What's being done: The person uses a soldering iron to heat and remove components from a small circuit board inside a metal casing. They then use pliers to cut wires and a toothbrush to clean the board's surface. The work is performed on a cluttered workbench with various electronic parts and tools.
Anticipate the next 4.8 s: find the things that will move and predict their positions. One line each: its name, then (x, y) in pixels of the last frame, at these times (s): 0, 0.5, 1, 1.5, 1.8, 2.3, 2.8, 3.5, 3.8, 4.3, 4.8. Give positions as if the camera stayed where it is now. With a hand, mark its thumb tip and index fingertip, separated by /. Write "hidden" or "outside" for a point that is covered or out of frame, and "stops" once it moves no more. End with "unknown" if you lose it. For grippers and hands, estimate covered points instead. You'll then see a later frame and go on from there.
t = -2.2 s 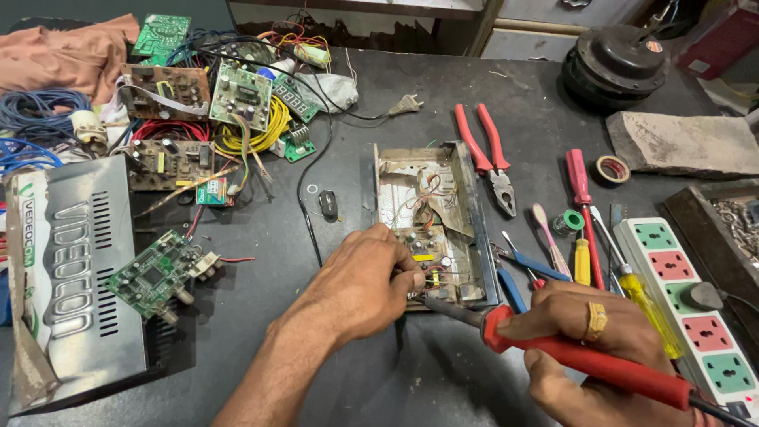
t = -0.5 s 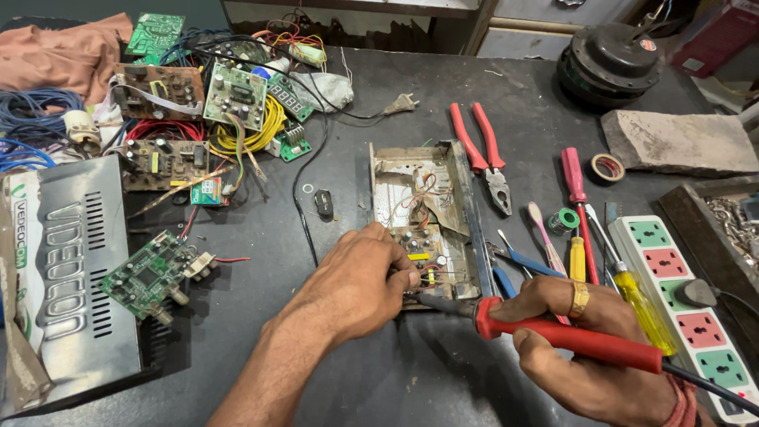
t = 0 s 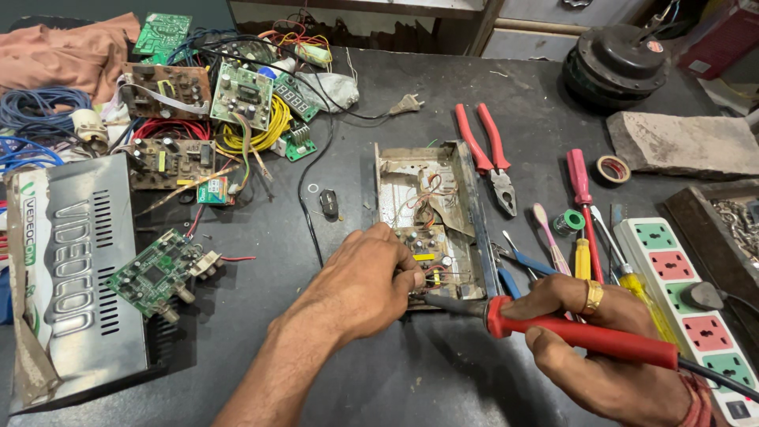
red-handled soldering iron: (543, 327) (546, 324) (543, 321) (544, 318) (544, 317) (558, 307) (546, 305) (541, 294) (539, 285) stops
right hand: (539, 335)/(526, 329) (540, 334)/(522, 320) (541, 329)/(526, 319) (542, 324)/(527, 319) (540, 325)/(528, 315) (554, 302)/(541, 301) (544, 295)/(531, 301) (546, 285)/(534, 292) (550, 268)/(532, 286) (557, 249)/(530, 280) (553, 249)/(534, 283)

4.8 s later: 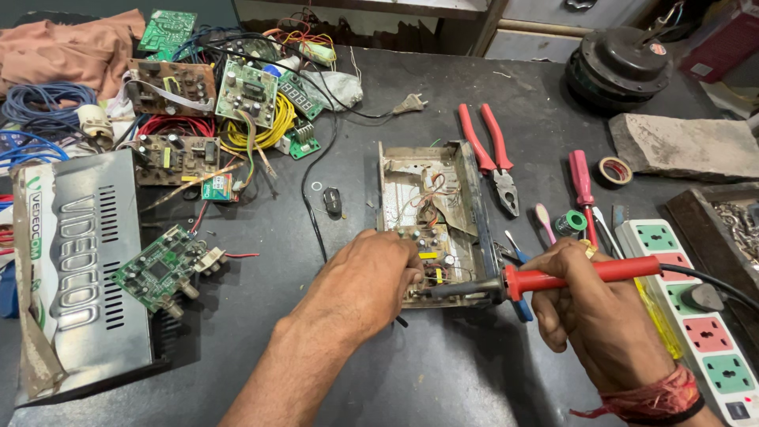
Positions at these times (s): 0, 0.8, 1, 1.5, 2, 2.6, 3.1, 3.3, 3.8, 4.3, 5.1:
red-handled soldering iron: (544, 279) (550, 283) (554, 281) (553, 291) (550, 296) (548, 309) (550, 312) (550, 313) (546, 313) (533, 322) (546, 315)
right hand: (558, 248)/(538, 282) (569, 239)/(530, 282) (576, 247)/(544, 286) (564, 279)/(543, 287) (550, 286)/(535, 286) (543, 320)/(528, 304) (547, 320)/(534, 307) (544, 321)/(533, 311) (545, 321)/(529, 309) (528, 333)/(520, 315) (545, 324)/(530, 313)

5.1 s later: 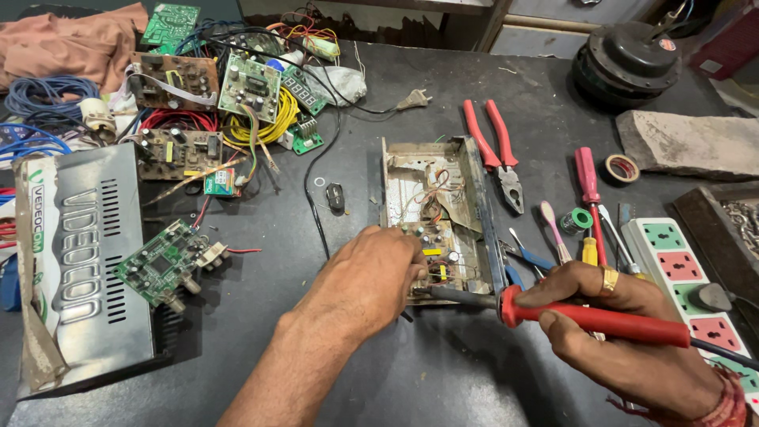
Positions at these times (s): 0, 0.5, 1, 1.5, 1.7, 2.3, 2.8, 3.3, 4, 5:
red-handled soldering iron: (550, 314) (552, 311) (575, 305) (623, 277) (626, 276) (644, 267) (662, 250) (665, 249) (663, 249) (658, 254)
left hand: (419, 272)/(410, 267) (418, 270)/(408, 265) (424, 259)/(416, 258) (425, 266)/(428, 251) (421, 278)/(430, 270) (440, 267)/(447, 248) (444, 279)/(447, 252) (448, 262)/(436, 249) (429, 262)/(442, 250) (438, 265)/(431, 260)
right hand: (549, 323)/(534, 312) (551, 319)/(537, 310) (571, 311)/(555, 293) (648, 272)/(611, 262) (652, 276)/(613, 267) (677, 257)/(638, 258) (712, 243)/(668, 250) (715, 241)/(672, 248) (710, 242)/(666, 247) (702, 242)/(653, 247)

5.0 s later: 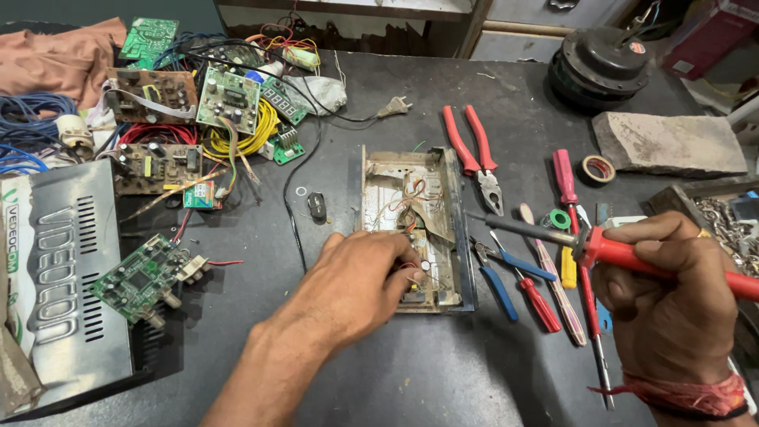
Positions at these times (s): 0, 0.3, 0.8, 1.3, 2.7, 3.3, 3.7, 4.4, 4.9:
red-handled soldering iron: (624, 256) (604, 272) (571, 311) (527, 329) (518, 332) stops
left hand: (413, 274)/(407, 269) (400, 269)/(405, 259) (391, 274)/(406, 262) stops
right hand: (663, 243)/(619, 250) (648, 263)/(607, 264) (582, 312)/(560, 302) (520, 325)/(511, 313) (511, 339)/(508, 330) (508, 339)/(506, 333) (508, 337)/(506, 333) (515, 341)/(509, 329) (513, 340)/(508, 327)

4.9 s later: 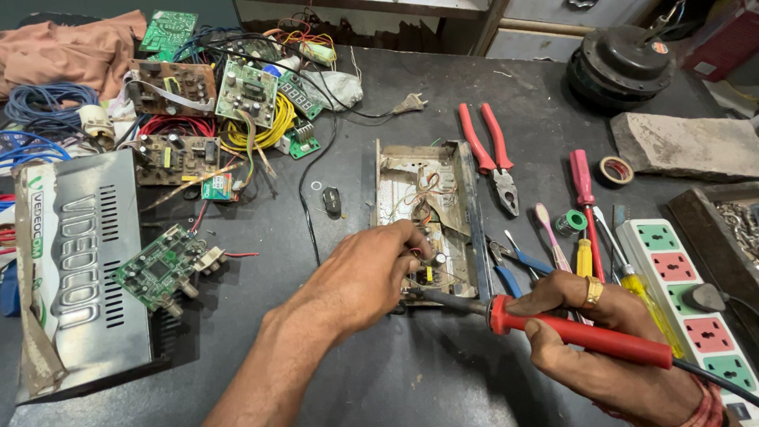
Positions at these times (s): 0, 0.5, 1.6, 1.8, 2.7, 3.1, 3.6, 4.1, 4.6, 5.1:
red-handled soldering iron: (540, 325) (597, 324) (571, 351) (567, 353) (555, 355) (557, 355) (554, 358) (546, 363) (547, 368) (548, 370)
left hand: (407, 263)/(417, 257) (415, 283)/(419, 246) (430, 257)/(437, 247) stops
right hand: (531, 335)/(526, 323) (589, 315)/(575, 306) (578, 340)/(560, 343) (577, 341)/(560, 346) (561, 339)/(548, 344) (567, 341)/(549, 344) (563, 343)/(544, 346) (555, 349)/(538, 352) (553, 354)/(541, 356) (553, 354)/(541, 359)

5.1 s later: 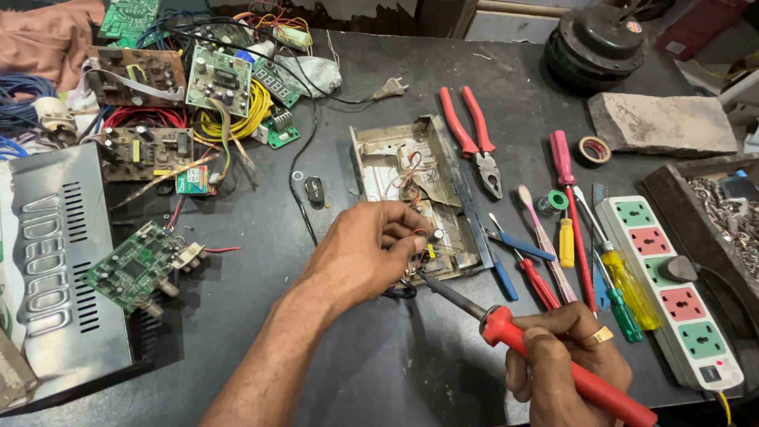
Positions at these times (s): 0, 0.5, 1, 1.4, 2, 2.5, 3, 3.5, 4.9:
red-handled soldering iron: (534, 349) (536, 348) (536, 352) (531, 347) (530, 352) (521, 357) (523, 357) (530, 350) (549, 327)
right hand: (539, 333)/(527, 338) (540, 331)/(523, 340) (542, 331)/(526, 337) (539, 332)/(526, 341) (537, 336)/(523, 340) (528, 345)/(516, 348) (527, 341)/(518, 343) (527, 336)/(519, 337) (564, 303)/(546, 325)

